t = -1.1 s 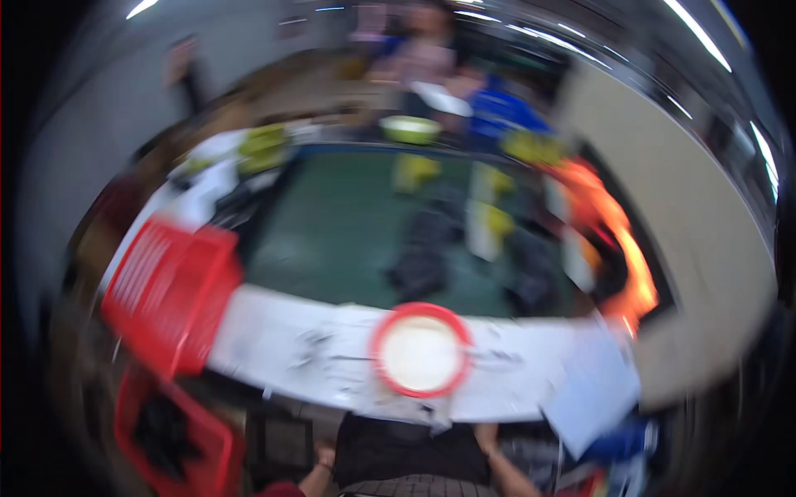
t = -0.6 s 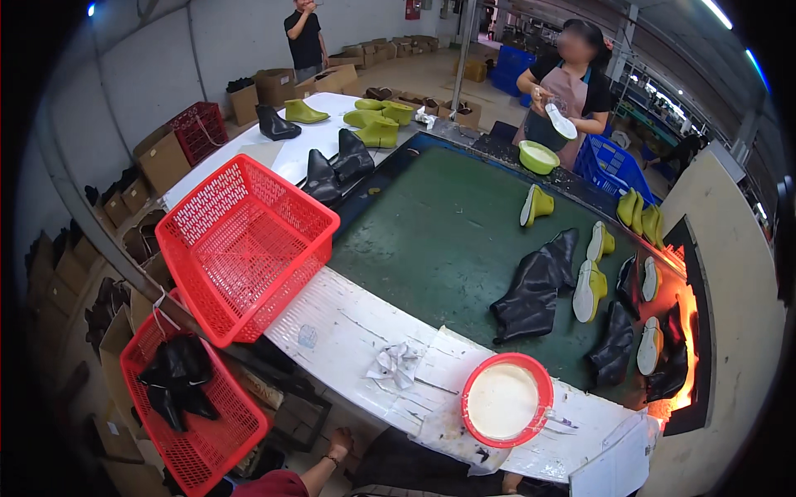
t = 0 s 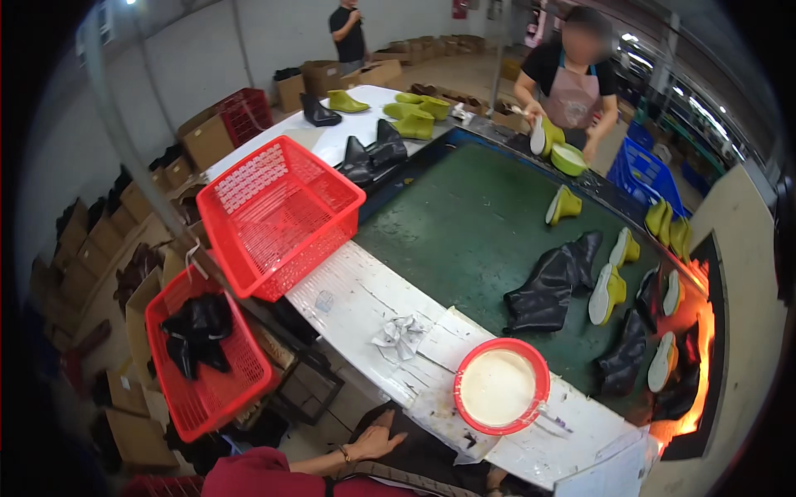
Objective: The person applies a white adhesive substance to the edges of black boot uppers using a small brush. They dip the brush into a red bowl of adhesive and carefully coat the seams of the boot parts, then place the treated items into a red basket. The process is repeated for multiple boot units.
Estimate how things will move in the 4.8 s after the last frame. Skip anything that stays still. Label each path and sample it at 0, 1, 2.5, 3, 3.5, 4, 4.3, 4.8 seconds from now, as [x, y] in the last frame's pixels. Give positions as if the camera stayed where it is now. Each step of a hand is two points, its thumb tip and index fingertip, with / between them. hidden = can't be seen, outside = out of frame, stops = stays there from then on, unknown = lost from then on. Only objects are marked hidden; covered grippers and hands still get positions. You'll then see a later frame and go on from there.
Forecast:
left hand: [405, 436]/[389, 413] [388, 401]/[384, 400] [406, 408]/[398, 392] [376, 398]/[372, 394] [389, 377]/[373, 387] [385, 390]/[395, 388] [414, 431]/[426, 428] outside

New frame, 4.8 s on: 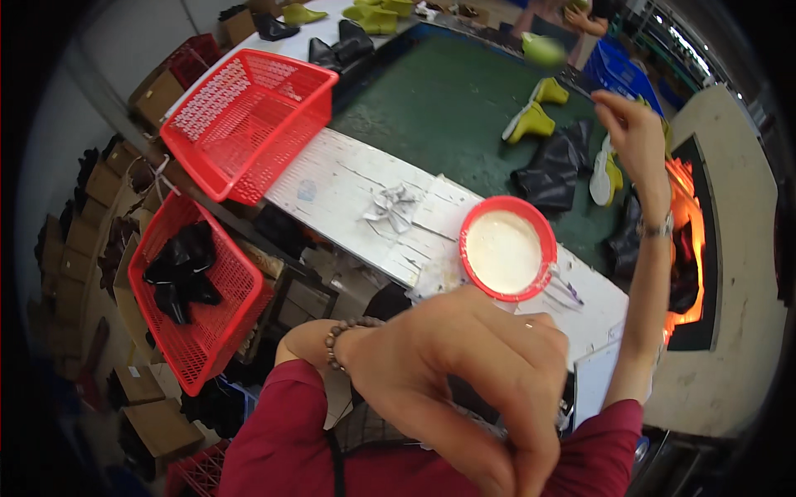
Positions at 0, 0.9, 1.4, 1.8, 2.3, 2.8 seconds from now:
black boot upper: [182, 253] [186, 251] [159, 276] [348, 158] [371, 191] [380, 205]
small white and purple brush: [566, 286] [568, 284] [568, 285] [559, 249] [533, 271] [556, 268]
left hand: [469, 488]/[520, 460] [181, 258]/[182, 265] [137, 294]/[129, 281] [325, 191]/[339, 173] [372, 207]/[374, 160] [377, 191]/[376, 176]
right hand: [605, 111]/[602, 100] [585, 282]/[583, 274] [584, 287]/[575, 281] [573, 272]/[574, 261] [548, 278]/[550, 274] [562, 282]/[567, 276]

